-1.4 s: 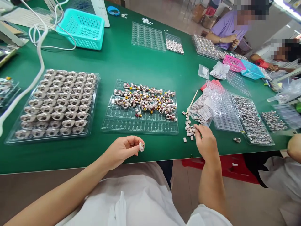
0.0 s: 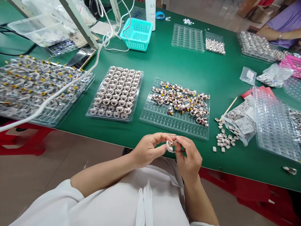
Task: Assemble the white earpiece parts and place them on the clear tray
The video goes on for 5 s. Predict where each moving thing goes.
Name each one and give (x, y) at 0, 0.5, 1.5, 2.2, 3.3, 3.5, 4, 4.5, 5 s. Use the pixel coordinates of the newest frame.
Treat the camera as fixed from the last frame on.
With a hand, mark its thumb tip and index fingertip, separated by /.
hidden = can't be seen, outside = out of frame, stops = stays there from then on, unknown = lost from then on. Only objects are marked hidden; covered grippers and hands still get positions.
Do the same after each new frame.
metal tweezers: (178, 151) (180, 160) (189, 151) (190, 151) (190, 147) (191, 148) (176, 157) (180, 153) (180, 152)

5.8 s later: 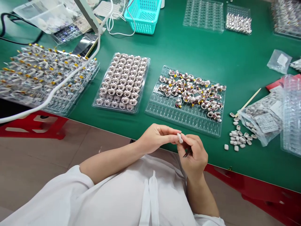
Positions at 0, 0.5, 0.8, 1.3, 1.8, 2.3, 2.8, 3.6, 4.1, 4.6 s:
white earpiece: (180, 138) (175, 149) (174, 149) (171, 153) (183, 153) (182, 155) (180, 146) (168, 145) (139, 126) (115, 99)
metal tweezers: (187, 151) (194, 154) (194, 157) (186, 159) (198, 158) (199, 171) (187, 161) (178, 169) (166, 158) (175, 152)
left hand: (181, 139)/(182, 135) (178, 149)/(178, 141) (176, 148)/(177, 140) (176, 152)/(175, 143) (177, 167)/(189, 139) (179, 158)/(186, 144) (182, 163)/(187, 141) (173, 142)/(168, 142) (137, 126)/(138, 126) (112, 102)/(118, 100)
right hand: (180, 142)/(180, 138) (179, 150)/(177, 143) (177, 149)/(174, 144) (173, 153)/(171, 148) (178, 153)/(176, 149) (178, 153)/(174, 150) (179, 147)/(178, 142) (173, 147)/(171, 139) (162, 145)/(154, 134) (172, 142)/(166, 136)

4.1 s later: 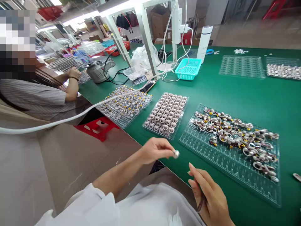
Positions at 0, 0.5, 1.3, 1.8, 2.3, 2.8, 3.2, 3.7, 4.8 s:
white earpiece: (176, 154) (158, 125) hidden hidden hidden hidden hidden hidden hidden
metal tweezers: (201, 201) (210, 199) (208, 141) (228, 192) (236, 193) (250, 205) (226, 197) (226, 193) (230, 194)
white earpiece with yellow tab: (213, 141) (213, 141) (212, 165) (211, 186) (214, 197) (211, 178) (214, 181) stops
left hand: (175, 153)/(174, 153) (156, 127)/(160, 126) (198, 158)/(205, 154) (213, 184)/(212, 181) (215, 195)/(214, 192) (215, 182)/(217, 178) (215, 181)/(220, 179) (208, 178)/(218, 179) (210, 182)/(216, 180)
right hand: (194, 183)/(191, 167) (206, 183)/(200, 173) (217, 144)/(216, 142) (215, 187)/(211, 183) (215, 188)/(218, 187) (227, 190)/(223, 188) (217, 188)/(218, 185) (220, 188)/(216, 183) (222, 192)/(220, 189)

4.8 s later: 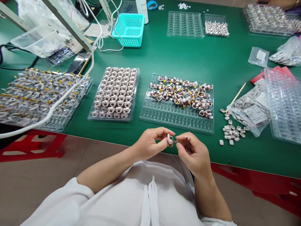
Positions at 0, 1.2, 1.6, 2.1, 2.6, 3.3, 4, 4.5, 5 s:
metal tweezers: (183, 143) (188, 141) (186, 142) (182, 147) (178, 147) (183, 138) (180, 137) stops
left hand: (169, 141)/(174, 137) (166, 141)/(174, 139) (167, 141)/(173, 138) (175, 141)/(173, 140) (174, 146)/(174, 144) (173, 142)/(171, 139) (168, 143)/(171, 141) stops
right hand: (178, 144)/(177, 142) (175, 142)/(175, 141) (174, 142)/(173, 141) (175, 145)/(172, 143) (174, 146)/(172, 147) (173, 140)/(173, 142) (172, 139)/(172, 142) (171, 140)/(171, 143) (170, 140)/(169, 143)

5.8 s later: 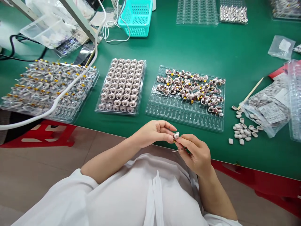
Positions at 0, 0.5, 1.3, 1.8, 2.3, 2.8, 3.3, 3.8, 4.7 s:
metal tweezers: (181, 149) (179, 149) (214, 153) (207, 151) (204, 144) (203, 144) (197, 149) (201, 155) (187, 158)
left hand: (176, 139)/(176, 132) (176, 138)/(178, 133) (177, 131)/(179, 127) (178, 132)/(181, 129) (177, 131)/(180, 129) (179, 134)/(180, 132) (178, 135)/(179, 134) (178, 137)/(179, 136) (182, 136)/(182, 134)
right hand: (179, 145)/(173, 141) (181, 145)/(174, 140) (201, 148)/(202, 142) (194, 147)/(197, 142) (196, 142)/(195, 139) (197, 143)/(197, 140) (192, 150)/(194, 147) (189, 154)/(191, 151) (183, 144)/(181, 138)

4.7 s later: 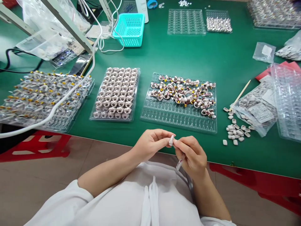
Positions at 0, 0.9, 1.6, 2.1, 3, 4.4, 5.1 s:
metal tweezers: (181, 162) (205, 147) (199, 150) (197, 147) (196, 156) (190, 155) (188, 148)
left hand: (175, 140)/(176, 138) (171, 138)/(172, 136) (167, 138)/(172, 135) (167, 137)/(171, 135) (172, 139)/(172, 139) (177, 139)/(177, 138) (176, 141)/(178, 136)
right hand: (177, 148)/(174, 142) (194, 145)/(190, 140) (191, 149)/(190, 145) (190, 145)/(188, 142) (187, 155)/(187, 153) (177, 146)/(176, 143) (179, 143)/(177, 141)

